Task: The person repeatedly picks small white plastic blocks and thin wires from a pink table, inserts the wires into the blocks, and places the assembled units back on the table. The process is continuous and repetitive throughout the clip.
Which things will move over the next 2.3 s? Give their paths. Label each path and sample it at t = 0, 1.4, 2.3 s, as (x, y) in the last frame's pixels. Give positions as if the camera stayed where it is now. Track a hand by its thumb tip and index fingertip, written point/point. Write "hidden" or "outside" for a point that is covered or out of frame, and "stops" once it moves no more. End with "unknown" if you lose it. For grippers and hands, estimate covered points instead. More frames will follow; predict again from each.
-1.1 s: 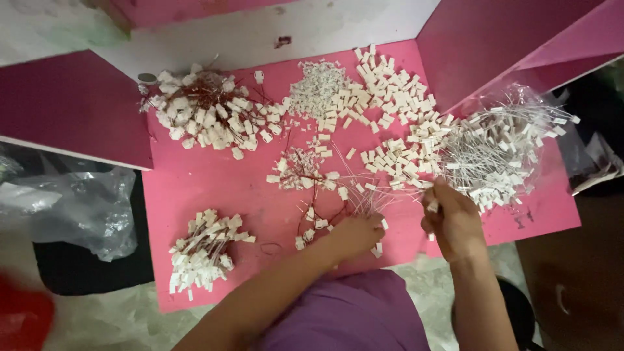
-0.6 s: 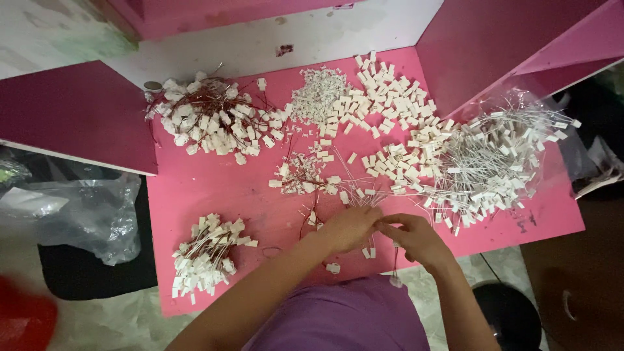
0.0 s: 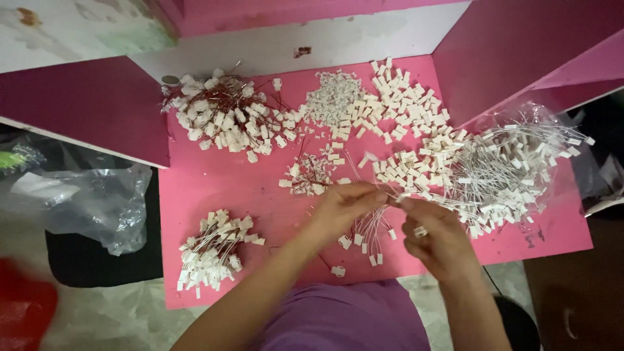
red wire with white connectors: (420, 233) (358, 288) (389, 263)
white wire pair with white plastic block: (392, 195) (350, 213) (377, 221)
left hand: (381, 198)/(388, 194) (347, 174)/(359, 170) (371, 236)/(380, 240)
right hand: (410, 204)/(408, 214) (351, 252)/(352, 260) (394, 204)/(387, 205)

